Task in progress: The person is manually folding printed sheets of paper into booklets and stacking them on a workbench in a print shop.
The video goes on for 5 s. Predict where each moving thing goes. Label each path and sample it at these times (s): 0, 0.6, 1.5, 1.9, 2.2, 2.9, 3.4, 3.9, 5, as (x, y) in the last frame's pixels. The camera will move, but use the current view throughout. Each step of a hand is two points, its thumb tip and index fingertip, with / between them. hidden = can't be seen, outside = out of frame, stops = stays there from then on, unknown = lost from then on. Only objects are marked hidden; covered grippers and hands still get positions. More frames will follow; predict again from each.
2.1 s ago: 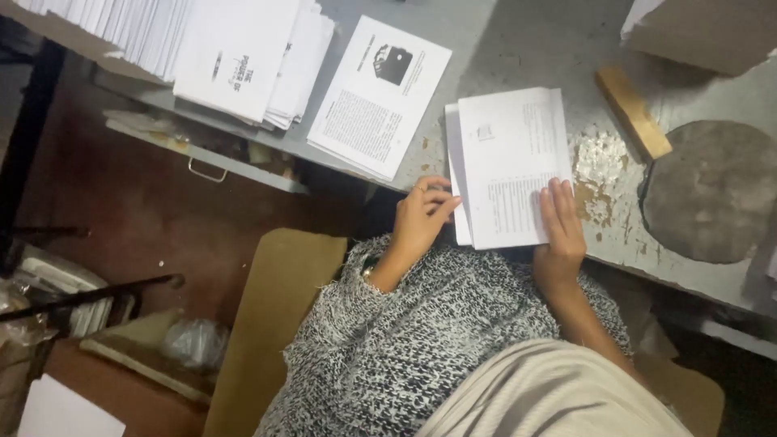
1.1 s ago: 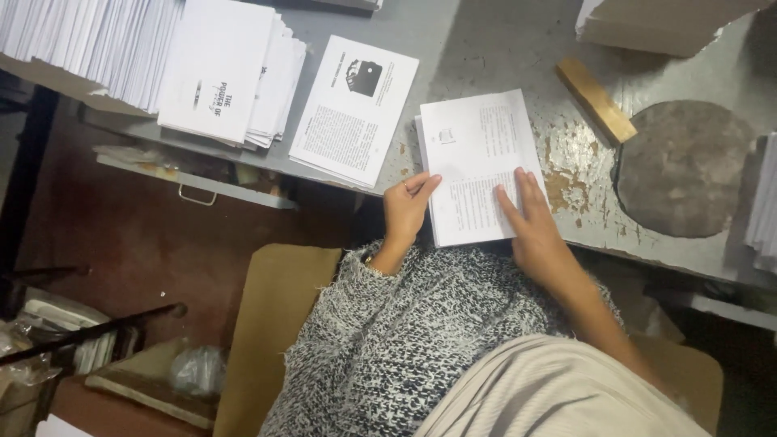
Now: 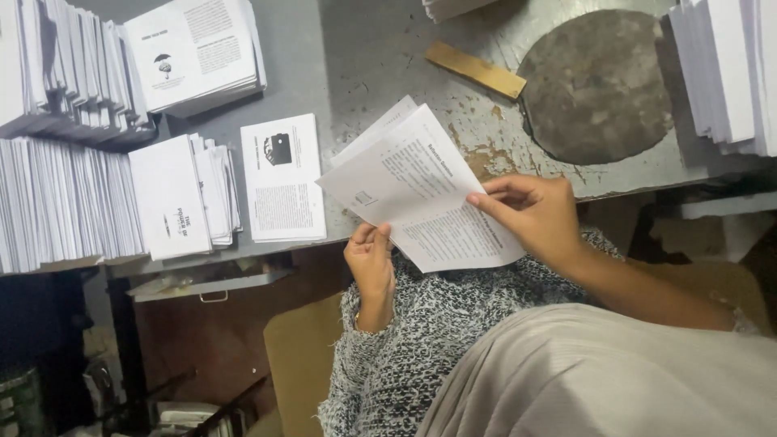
bundle of folded text sheets: (425, 192) (421, 201) (426, 203) (422, 200) (423, 198) (416, 160) (408, 159) (406, 158) (394, 159)
left hand: (384, 225)/(379, 220) (381, 232)/(378, 227) (384, 233)/(381, 227) (384, 231)/(379, 223) (384, 232)/(379, 224) (379, 188)/(377, 176) (372, 186)/(367, 174) (374, 181)/(362, 170) (419, 175)/(431, 157)
right hand: (468, 197)/(475, 185) (476, 219)/(477, 204) (483, 222)/(480, 211) (479, 216)/(478, 205) (475, 216)/(476, 203) (460, 146)/(465, 144) (448, 143)/(451, 144) (445, 144)/(448, 137) (436, 142)/(442, 136)

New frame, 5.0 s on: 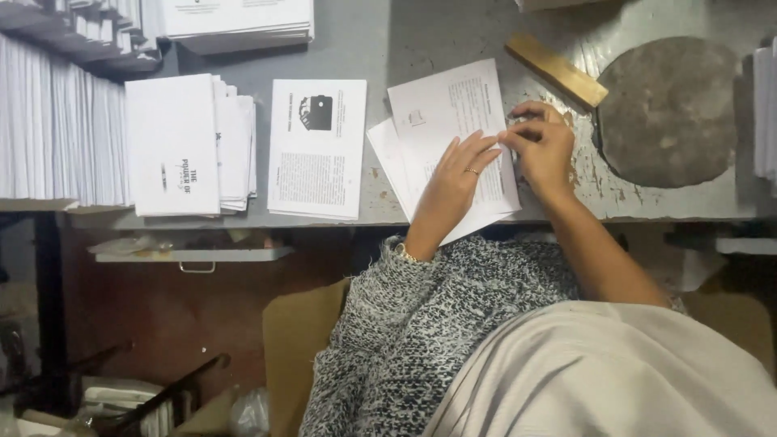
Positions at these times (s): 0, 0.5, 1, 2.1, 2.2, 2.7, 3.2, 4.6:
wooden folding block: (556, 70) (546, 68) (541, 127) (538, 52) (539, 64) (544, 62) stops
bundle of folded text sheets: (452, 146) (452, 150) (451, 149) (446, 159) (443, 165) (448, 196) (526, 186) (476, 151)
left hand: (480, 167)/(500, 150) (490, 169)/(500, 143) (497, 177)/(472, 121) (487, 174)/(465, 121) (481, 176)/(473, 138) (414, 229)/(417, 234) (455, 211)/(448, 183) (296, 187)/(269, 185)
right hand: (498, 136)/(505, 131) (540, 84)/(551, 57) (531, 136)/(506, 122) (516, 71)/(524, 36) (493, 98)/(508, 63) (466, 196)/(461, 153) (555, 190)/(556, 169) (503, 190)/(506, 155)

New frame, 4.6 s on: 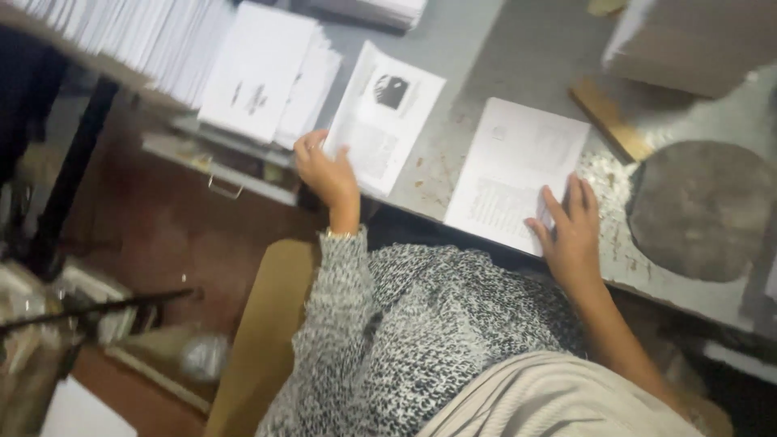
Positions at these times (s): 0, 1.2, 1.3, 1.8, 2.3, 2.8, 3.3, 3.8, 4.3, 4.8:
folded sheet with dark illustration: (381, 119) (516, 177) (517, 178) (516, 176) (517, 177) (514, 171) (516, 173) (519, 175) (511, 176) (511, 176)
left hand: (346, 148)/(326, 135) (523, 235)/(526, 213) (521, 262)/(531, 198) (539, 268)/(535, 195) (542, 231)/(536, 186) (493, 187)/(488, 177) (505, 192)/(497, 183) (539, 251)/(539, 217) (350, 143)/(330, 134) (343, 150)/(323, 136)
right hand: (529, 220)/(544, 189) (539, 218)/(612, 180) (541, 220)/(612, 181) (551, 216)/(611, 179) (565, 216)/(623, 182) (555, 214)/(560, 188) (554, 216)/(557, 189) (560, 210)/(616, 179) (538, 213)/(545, 191) (536, 211)/(542, 188)

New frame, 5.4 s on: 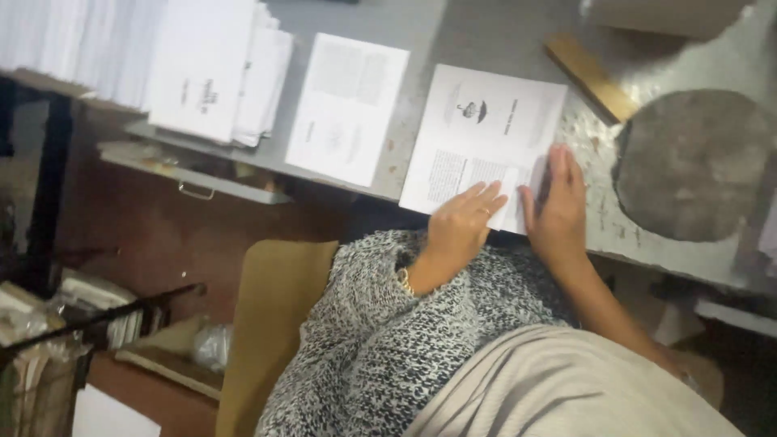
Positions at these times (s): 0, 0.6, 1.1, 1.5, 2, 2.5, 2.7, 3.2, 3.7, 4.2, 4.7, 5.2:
folded sheets with title page: (347, 109) (347, 109) (347, 109) (360, 125) (414, 110) (488, 142) (492, 145) (497, 148) (487, 150) (523, 154) (549, 150) (550, 150)
left hand: (489, 214)/(506, 198) (502, 222)/(523, 204) (418, 166)/(406, 156) (338, 168)/(294, 155) (425, 163)/(410, 162) (499, 222)/(517, 196) (515, 222)/(522, 205) (503, 157)/(503, 140) (474, 97)/(467, 76) (517, 186)/(543, 155) (550, 198)/(561, 158) (565, 198)/(574, 153)
right hand: (523, 184)/(552, 150) (534, 186)/(571, 145) (518, 189)/(535, 159) (516, 186)/(523, 165) (523, 187)/(548, 152) (529, 186)/(592, 142) (534, 188)/(591, 144) (527, 186)/(586, 141) (523, 185)/(590, 140) (554, 171)/(562, 153) (583, 237)/(609, 207) (614, 210)/(603, 224)

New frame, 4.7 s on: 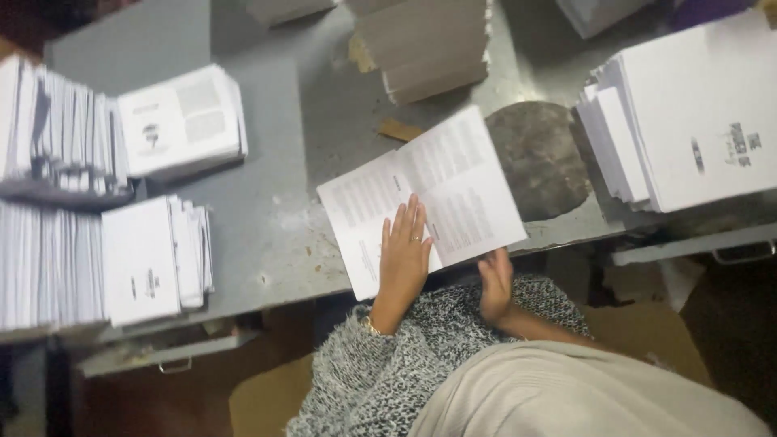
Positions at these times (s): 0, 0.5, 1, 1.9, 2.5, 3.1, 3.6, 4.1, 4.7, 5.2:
folded sheets with title page: (421, 200) (424, 198) (397, 212) (400, 234) (376, 253) (374, 246) (384, 250) (387, 253) (385, 242) (381, 228)
left hand: (432, 237)/(423, 204) (443, 232)/(429, 197) (436, 236)/(427, 209) (352, 284)/(324, 263) (358, 272)/(355, 261) (359, 271)/(355, 265) (363, 279)/(357, 275) (362, 281)/(358, 277) (364, 267)/(355, 266) (351, 245)/(342, 236)
right hand: (473, 254)/(481, 222) (473, 225)/(477, 238) (449, 240)/(459, 216) (445, 252)/(465, 226) (419, 273)/(394, 259) (424, 234)/(428, 207) (426, 247)/(432, 232) (432, 254)/(434, 244) (438, 233)/(438, 226) (423, 216)/(428, 211)

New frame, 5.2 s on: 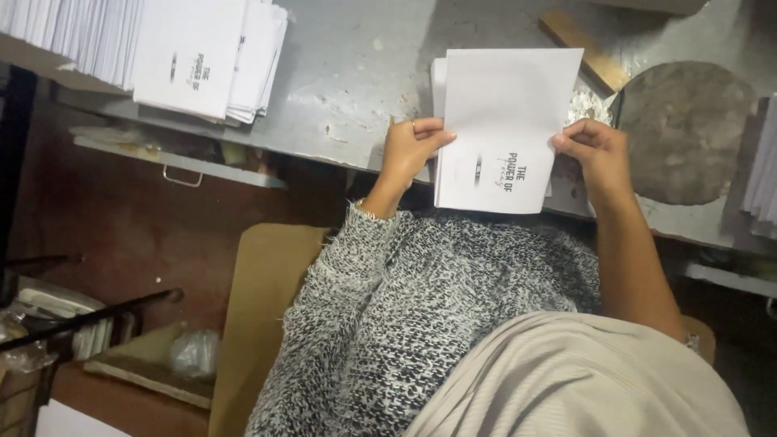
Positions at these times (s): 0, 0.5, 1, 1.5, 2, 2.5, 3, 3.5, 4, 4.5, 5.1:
wooden folding block: (586, 51) (586, 51) (586, 51) (580, 48) (564, 89) (570, 185) (556, 65) (588, 58) stops
folded sheets with title page: (504, 130) (489, 122) (485, 122) (486, 122) (487, 122) (485, 119) (483, 118) (488, 131) (477, 165) (504, 140) (517, 158)
left hand: (456, 134)/(442, 120) (438, 126)/(411, 106) (478, 124)/(492, 111) (501, 147)/(524, 126) (516, 157)/(506, 83) (515, 155)/(497, 74) (512, 155)/(492, 72) (462, 139)/(461, 134) (438, 195)/(427, 207) (473, 164)/(456, 135) (492, 161)/(492, 145)
right hand: (550, 139)/(558, 136) (534, 126)/(544, 121) (530, 120)/(537, 121) (611, 73)/(612, 67) (557, 103)/(556, 70) (547, 180)/(546, 168) (557, 74)/(548, 53) (553, 93)/(543, 89) (519, 183)/(538, 136) (587, 171)/(584, 146) (588, 161)/(578, 135)

